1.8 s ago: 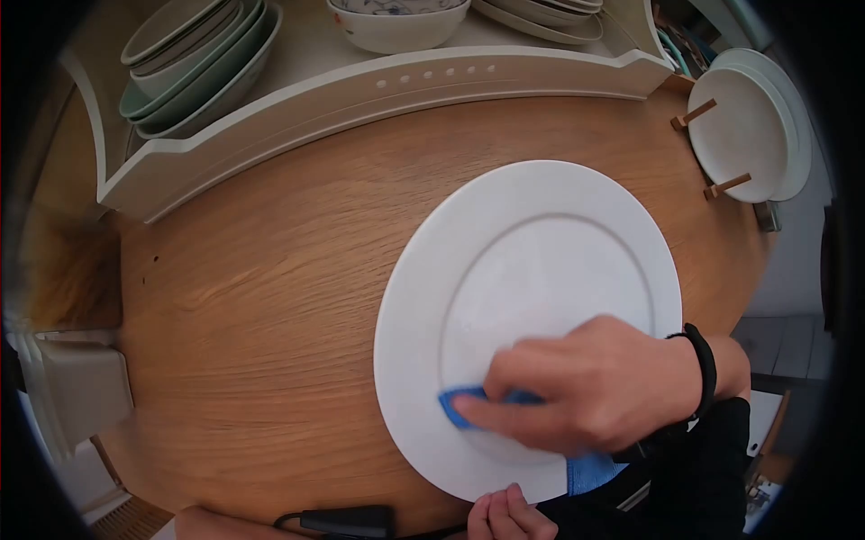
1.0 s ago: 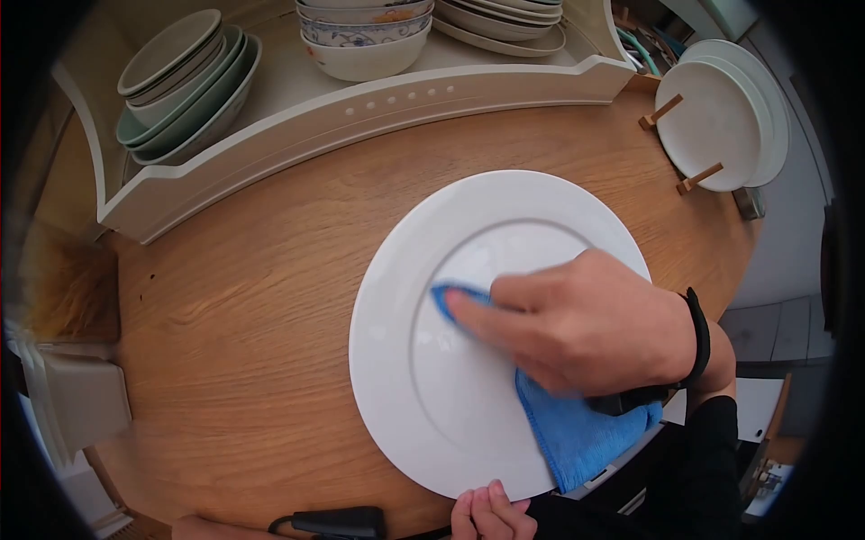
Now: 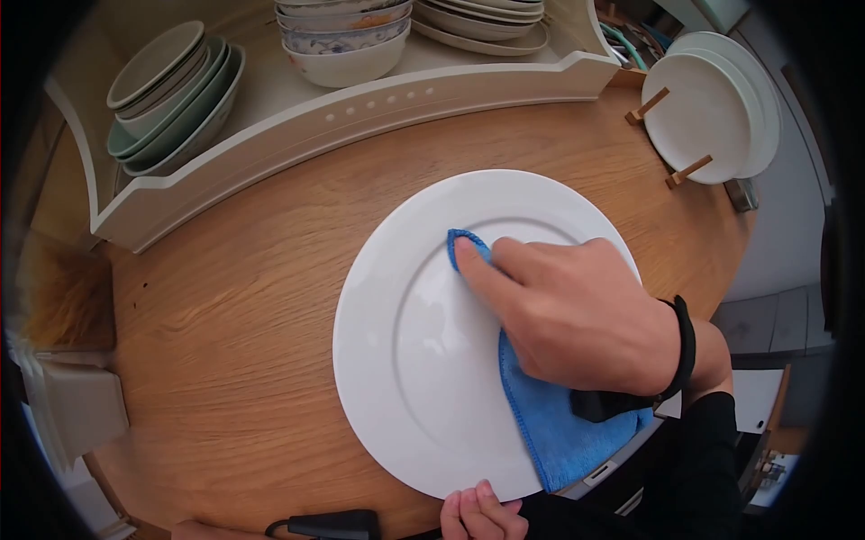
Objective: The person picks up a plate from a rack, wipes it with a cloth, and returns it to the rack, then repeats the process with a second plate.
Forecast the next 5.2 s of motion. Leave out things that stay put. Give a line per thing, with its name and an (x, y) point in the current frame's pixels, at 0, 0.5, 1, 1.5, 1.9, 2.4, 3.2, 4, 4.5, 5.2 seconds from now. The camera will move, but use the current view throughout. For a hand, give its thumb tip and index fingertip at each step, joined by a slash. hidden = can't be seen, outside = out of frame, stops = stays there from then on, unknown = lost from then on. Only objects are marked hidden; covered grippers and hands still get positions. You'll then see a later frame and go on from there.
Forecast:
large white plate: (489, 333) (497, 333) (506, 338) (493, 331) (492, 332) (497, 329) (517, 335) (527, 348) stops
blue cloth: (551, 402) (561, 410) (616, 355) (614, 330) (615, 329) (622, 332) (659, 338) (633, 434) (649, 410) (633, 432)
right hand: (516, 306)/(461, 245) (512, 337)/(444, 300) (603, 207)/(572, 192) (584, 241)/(542, 195) (586, 229)/(539, 182) (586, 217)/(547, 201) (636, 239)/(601, 230) (635, 425)/(609, 389) (663, 390)/(628, 376) (642, 417)/(609, 397)

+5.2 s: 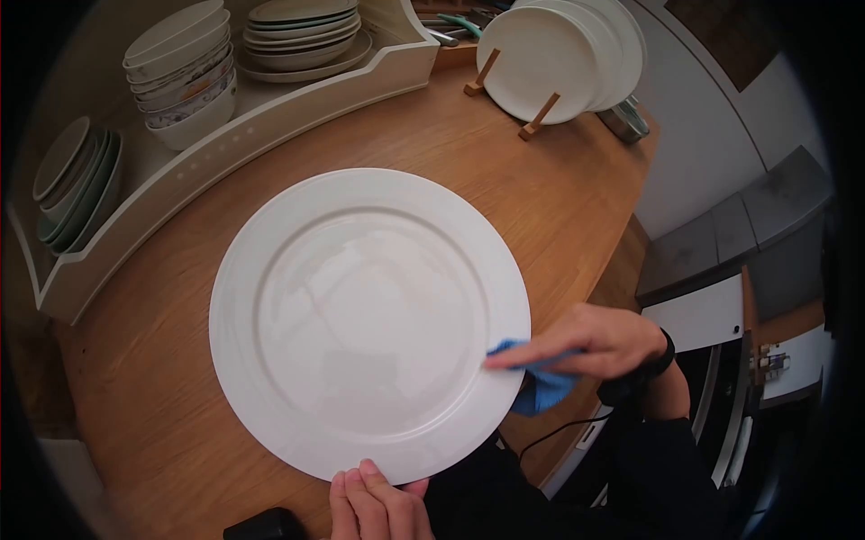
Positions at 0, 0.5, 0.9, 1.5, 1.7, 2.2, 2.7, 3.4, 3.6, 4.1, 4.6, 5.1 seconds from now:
blue cloth: (539, 382) (574, 295) (546, 320) (461, 418) (474, 402) (529, 333) (530, 324) (447, 424) (465, 450) (538, 340) (490, 380) (484, 400)
left hand: (416, 479)/(372, 470) (420, 478)/(373, 471) (414, 476)/(375, 469) (415, 481)/(375, 476) (413, 479)/(374, 474) (415, 477)/(371, 471) (409, 478)/(367, 471) (404, 482)/(359, 481) (404, 485)/(357, 485) (406, 484)/(374, 473) (410, 478)/(368, 477) (415, 482)/(373, 480)
right hand: (548, 364)/(490, 352) (562, 260)/(545, 225) (541, 303)/(504, 281) (490, 447)/(448, 421) (503, 426)/(453, 407) (525, 312)/(487, 295) (475, 250)/(441, 241) (483, 444)/(439, 422) (497, 433)/(438, 418) (516, 273)/(464, 265) (517, 403)/(474, 376) (518, 422)/(467, 401)

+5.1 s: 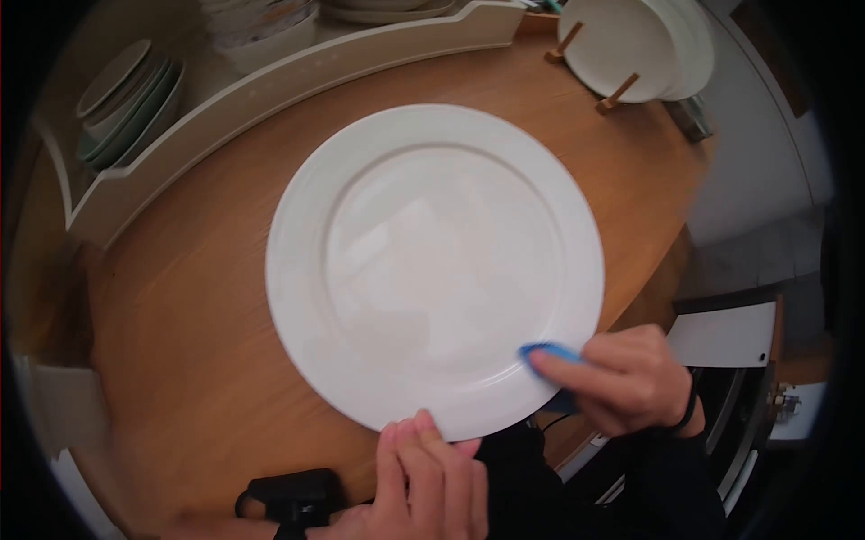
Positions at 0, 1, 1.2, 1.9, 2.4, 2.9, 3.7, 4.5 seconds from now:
blue cloth: (553, 358) (541, 326) (540, 331) (530, 322) (433, 357) (502, 408) (509, 350) (640, 250)
left hand: (474, 438)/(429, 432) outside/(525, 539) outside outside (461, 472)/(459, 444) (453, 478)/(451, 439) (470, 459)/(467, 440) (492, 449)/(495, 446)
right hand: (579, 387)/(539, 354) (567, 358)/(539, 328) (568, 358)/(547, 333) (557, 355)/(530, 324) (488, 404)/(431, 364) (415, 351)/(375, 313) (394, 200)/(319, 187) (660, 77)/(647, 70)

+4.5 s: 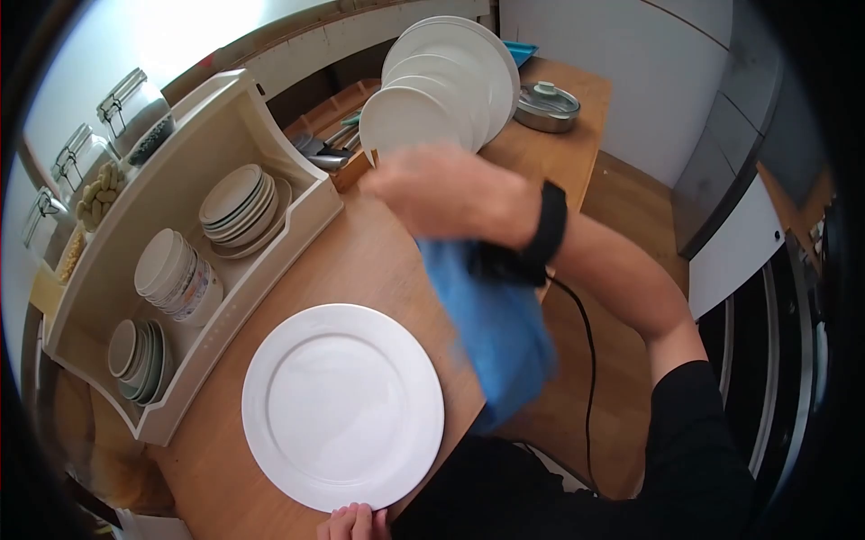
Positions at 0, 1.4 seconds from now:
large white plate: (342, 406) (441, 358)
blue cloth: (489, 324) (603, 234)
left hand: (381, 511)/(368, 508) (542, 529)/(552, 500)
right hand: (396, 193)/(388, 194) (591, 354)/(549, 300)

